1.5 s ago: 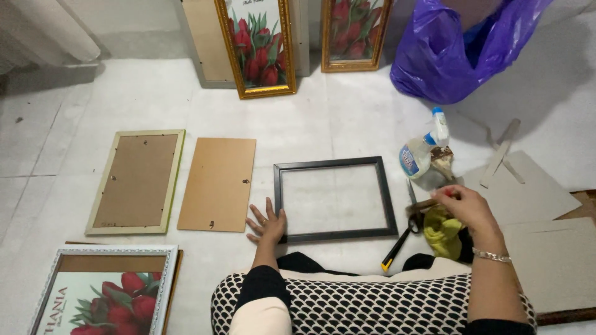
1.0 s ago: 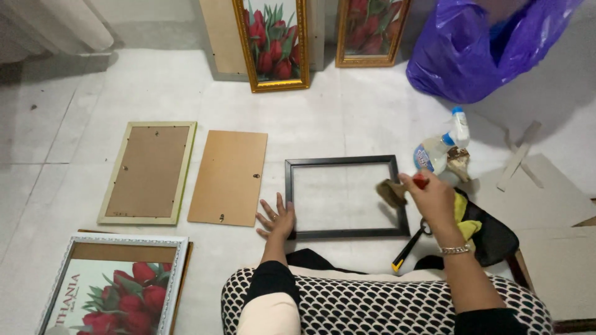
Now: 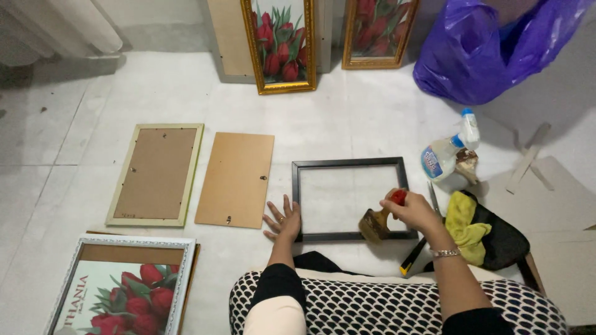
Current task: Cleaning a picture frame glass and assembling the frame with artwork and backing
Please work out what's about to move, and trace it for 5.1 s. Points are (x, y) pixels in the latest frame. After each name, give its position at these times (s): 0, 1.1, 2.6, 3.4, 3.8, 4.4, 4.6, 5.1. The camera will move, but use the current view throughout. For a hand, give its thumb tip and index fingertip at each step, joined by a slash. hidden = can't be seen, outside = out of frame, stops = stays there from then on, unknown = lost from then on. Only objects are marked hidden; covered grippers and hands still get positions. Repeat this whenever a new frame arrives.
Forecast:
paintbrush with red-tipped handle: (382, 217) (387, 154) (415, 193) (362, 191) (321, 174) (342, 168) (300, 168) (321, 220)
right hand: (380, 203)/(390, 213) (389, 146)/(393, 149) (416, 190)/(421, 191) (362, 188)/(367, 189) (320, 168)/(324, 168) (342, 169)/(347, 167) (297, 164)/(304, 166) (323, 216)/(327, 216)

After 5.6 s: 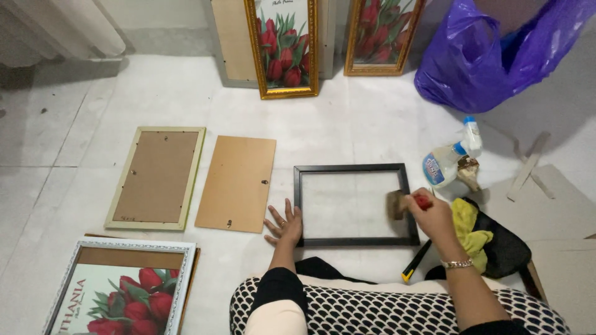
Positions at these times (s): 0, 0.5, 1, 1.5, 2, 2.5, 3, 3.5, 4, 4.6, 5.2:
paintbrush with red-tipped handle: (405, 203) (401, 187) (422, 174) (362, 179) (317, 184) (374, 218) (363, 194) (351, 178) (389, 171) (298, 169) (401, 176)
right hand: (405, 201)/(408, 201) (402, 186)/(405, 183) (417, 176)/(421, 173) (360, 178)/(363, 178) (320, 183)/(320, 182) (379, 212)/(380, 212) (361, 189)/(368, 192) (358, 171)/(359, 172) (390, 164)/(395, 167) (299, 167)/(301, 168) (400, 172)/(405, 175)

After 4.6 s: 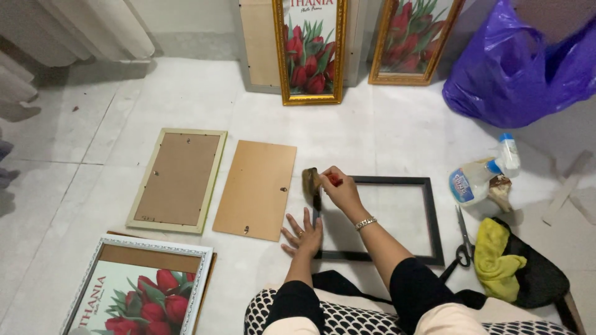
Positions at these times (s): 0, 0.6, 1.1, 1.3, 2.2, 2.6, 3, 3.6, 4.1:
paintbrush with red-tipped handle: (319, 181) (426, 193) (342, 210) (410, 226) (403, 241) (447, 240) (439, 229) (432, 180) (390, 190)
right hand: (320, 179)/(321, 179) (426, 190)/(430, 193) (345, 205)/(346, 206) (415, 219)/(420, 220) (407, 234)/(408, 235) (447, 234)/(455, 242) (431, 229)/(440, 235) (436, 175)/(440, 179) (392, 187)/(396, 188)

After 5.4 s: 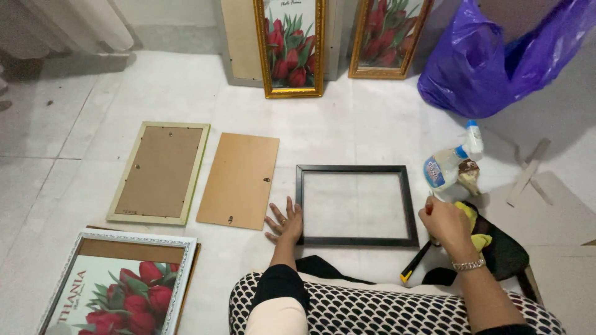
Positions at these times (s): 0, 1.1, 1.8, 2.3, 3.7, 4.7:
paintbrush with red-tipped handle: (427, 210) (438, 215) (448, 218) stops
left hand: (296, 204)/(288, 199) (307, 225)/(297, 223) (299, 221)/(291, 215) (303, 224)/(295, 216) (300, 210)/(296, 201) (304, 230)/(292, 216)
right hand: (422, 214)/(429, 215) (434, 250)/(430, 228) (411, 214)/(417, 211) (407, 221)/(419, 216) (428, 202)/(420, 201) (409, 220)/(417, 211)

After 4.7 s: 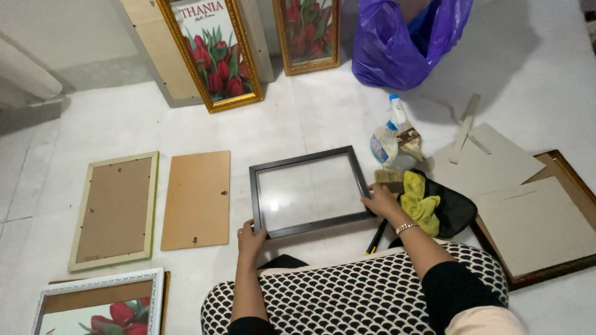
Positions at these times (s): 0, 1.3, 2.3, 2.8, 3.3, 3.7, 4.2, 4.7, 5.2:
black picture frame with glass: (310, 191) (325, 180) (319, 180) (316, 183) (284, 188) stops
tulip artwork sheet with grey back: (495, 160) (495, 160) (510, 148) (528, 150) (325, 188) (324, 193) (314, 228) (314, 217) (320, 209)
left hand: (265, 233)/(253, 223) (309, 212)/(308, 202) (307, 210)/(308, 203) (302, 210)/(301, 204) (265, 209)/(291, 201) (296, 224)/(284, 212) (258, 217)/(254, 205) (259, 222)/(257, 213) (273, 224)/(266, 210)
right hand: (361, 200)/(369, 190) (416, 200)/(415, 207) (489, 146)/(489, 145) (591, 166)/(577, 163) (305, 231)/(301, 222) (350, 185)/(348, 184) (350, 186)/(360, 196) (352, 198)/(352, 189) (361, 188)/(361, 181)

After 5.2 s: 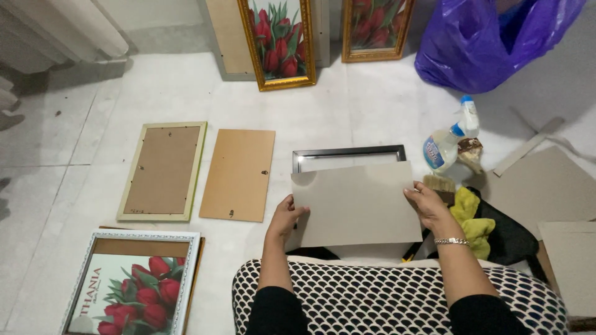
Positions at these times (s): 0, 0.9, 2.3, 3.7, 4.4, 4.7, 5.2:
tulip artwork sheet with grey back: (356, 205) (369, 191) (355, 188) (352, 183) stops
left hand: (310, 211)/(304, 196) (275, 206)/(269, 201) (301, 206)/(296, 196) (303, 205)/(300, 196) (318, 211)/(312, 190) (337, 217)/(336, 196) (336, 220)/(336, 197)
right hand: (407, 191)/(408, 183) (417, 178)/(416, 171) (406, 191)/(414, 178) (400, 201)/(405, 187) (401, 205)/(403, 186) stops

